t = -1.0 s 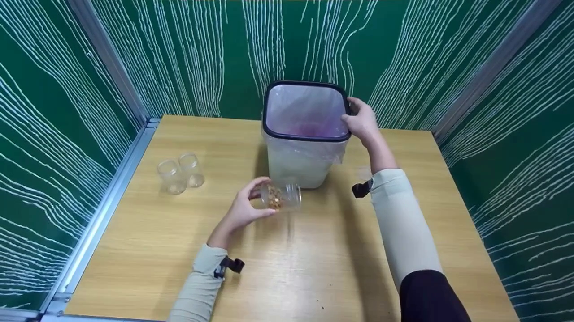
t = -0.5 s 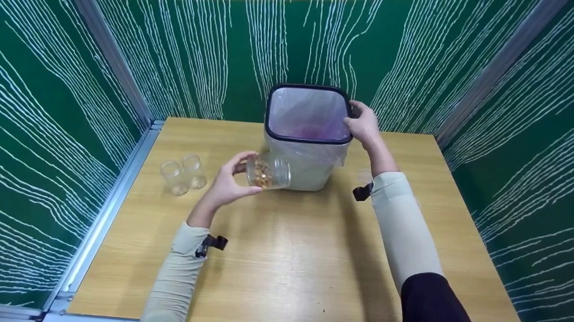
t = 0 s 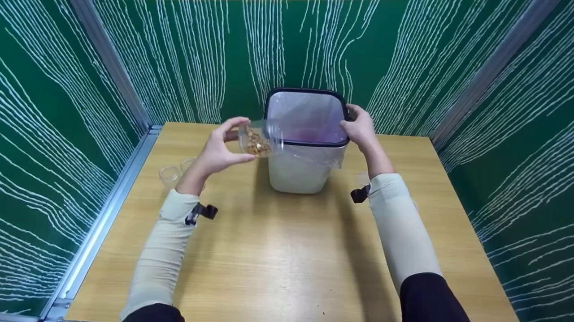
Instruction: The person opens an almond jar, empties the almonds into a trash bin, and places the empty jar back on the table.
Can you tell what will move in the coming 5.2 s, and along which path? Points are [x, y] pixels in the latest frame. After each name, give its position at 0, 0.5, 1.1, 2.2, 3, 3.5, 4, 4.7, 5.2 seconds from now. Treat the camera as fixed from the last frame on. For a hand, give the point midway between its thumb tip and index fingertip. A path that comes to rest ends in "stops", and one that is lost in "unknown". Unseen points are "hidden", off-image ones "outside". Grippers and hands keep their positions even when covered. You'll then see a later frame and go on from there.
clear plastic almond jar: [261, 139] [262, 112] [269, 96] [280, 100] [281, 98] [281, 100] [284, 103] stops
left hand: [262, 137] [264, 110] [273, 90] [283, 95] [286, 93] [286, 95] [290, 100] stops

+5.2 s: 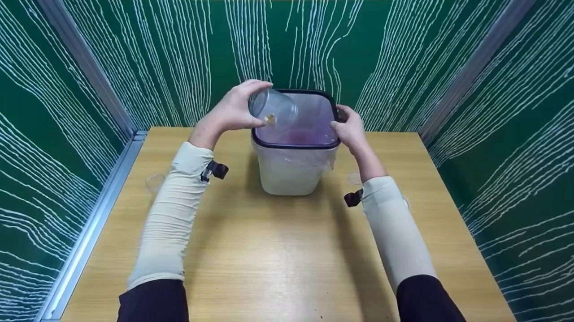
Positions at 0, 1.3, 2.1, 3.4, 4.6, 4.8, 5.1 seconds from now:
clear plastic almond jar: [274, 108] [267, 99] [229, 98] [218, 155] [224, 180] [224, 183] [223, 186]
left hand: [281, 104] [271, 97] [239, 103] [231, 155] [237, 182] stops
right hand: [346, 113] [347, 113] [347, 113] [347, 162] [336, 184] [335, 186] [334, 188]

